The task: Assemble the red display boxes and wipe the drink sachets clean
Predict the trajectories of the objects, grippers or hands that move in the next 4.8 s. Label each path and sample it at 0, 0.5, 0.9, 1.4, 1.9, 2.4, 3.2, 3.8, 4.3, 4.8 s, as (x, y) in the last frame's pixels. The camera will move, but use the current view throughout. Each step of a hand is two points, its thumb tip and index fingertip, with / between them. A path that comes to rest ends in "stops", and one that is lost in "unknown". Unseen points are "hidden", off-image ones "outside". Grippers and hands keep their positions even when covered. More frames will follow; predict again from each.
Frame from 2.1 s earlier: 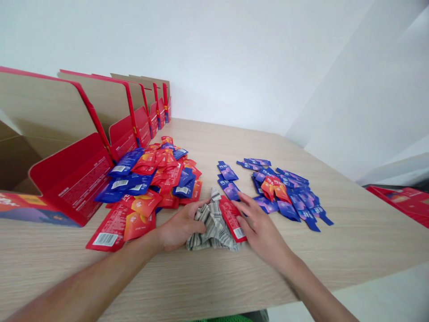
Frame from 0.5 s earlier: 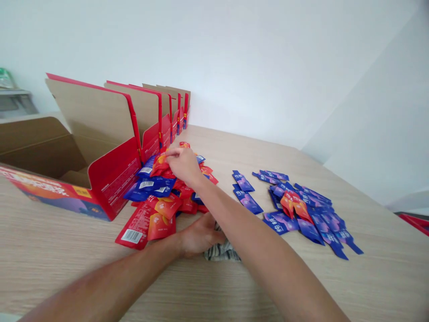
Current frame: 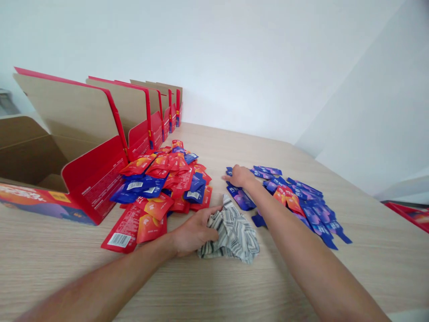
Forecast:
grey patterned cloth: (232, 233) (232, 233) (222, 235) (226, 232) (225, 235) (225, 234) (233, 234) (233, 231) (233, 233) (225, 234)
blue drink sachet: (234, 175) (245, 177) (232, 210) (243, 233) (246, 222) (245, 227) (245, 184) (214, 166) stops
blue drink sachet: (241, 198) (241, 198) (241, 198) (241, 198) (241, 198) (241, 198) (241, 198) (241, 198) (237, 193) (242, 229)
right hand: (224, 172)/(232, 171) (246, 177)/(245, 165) (233, 228)/(226, 207) (251, 248)/(232, 230) (242, 234)/(237, 216) (244, 247)/(233, 225) (254, 178)/(243, 173) (215, 172)/(214, 165) (238, 199)/(234, 181) (236, 237)/(229, 220)

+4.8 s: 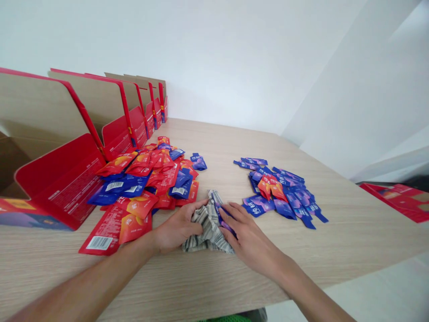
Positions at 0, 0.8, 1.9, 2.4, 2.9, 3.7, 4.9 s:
grey patterned cloth: (210, 226) (212, 227) (218, 225) stops
blue drink sachet: (225, 220) (229, 219) (211, 171) (195, 159) stops
blue drink sachet: (246, 165) (246, 165) (246, 165) (246, 165) (239, 168) (227, 174) (234, 182)
right hand: (221, 228)/(215, 213) (234, 213)/(232, 197) (216, 169)/(207, 164) (200, 162)/(201, 157) unknown

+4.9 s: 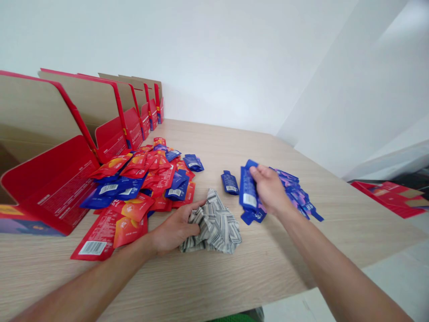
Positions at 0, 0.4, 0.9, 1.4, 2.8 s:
grey patterned cloth: (214, 224) (201, 228) (208, 229) (208, 228) (213, 229)
blue drink sachet: hidden (213, 210) (222, 227) (223, 214) (186, 163)

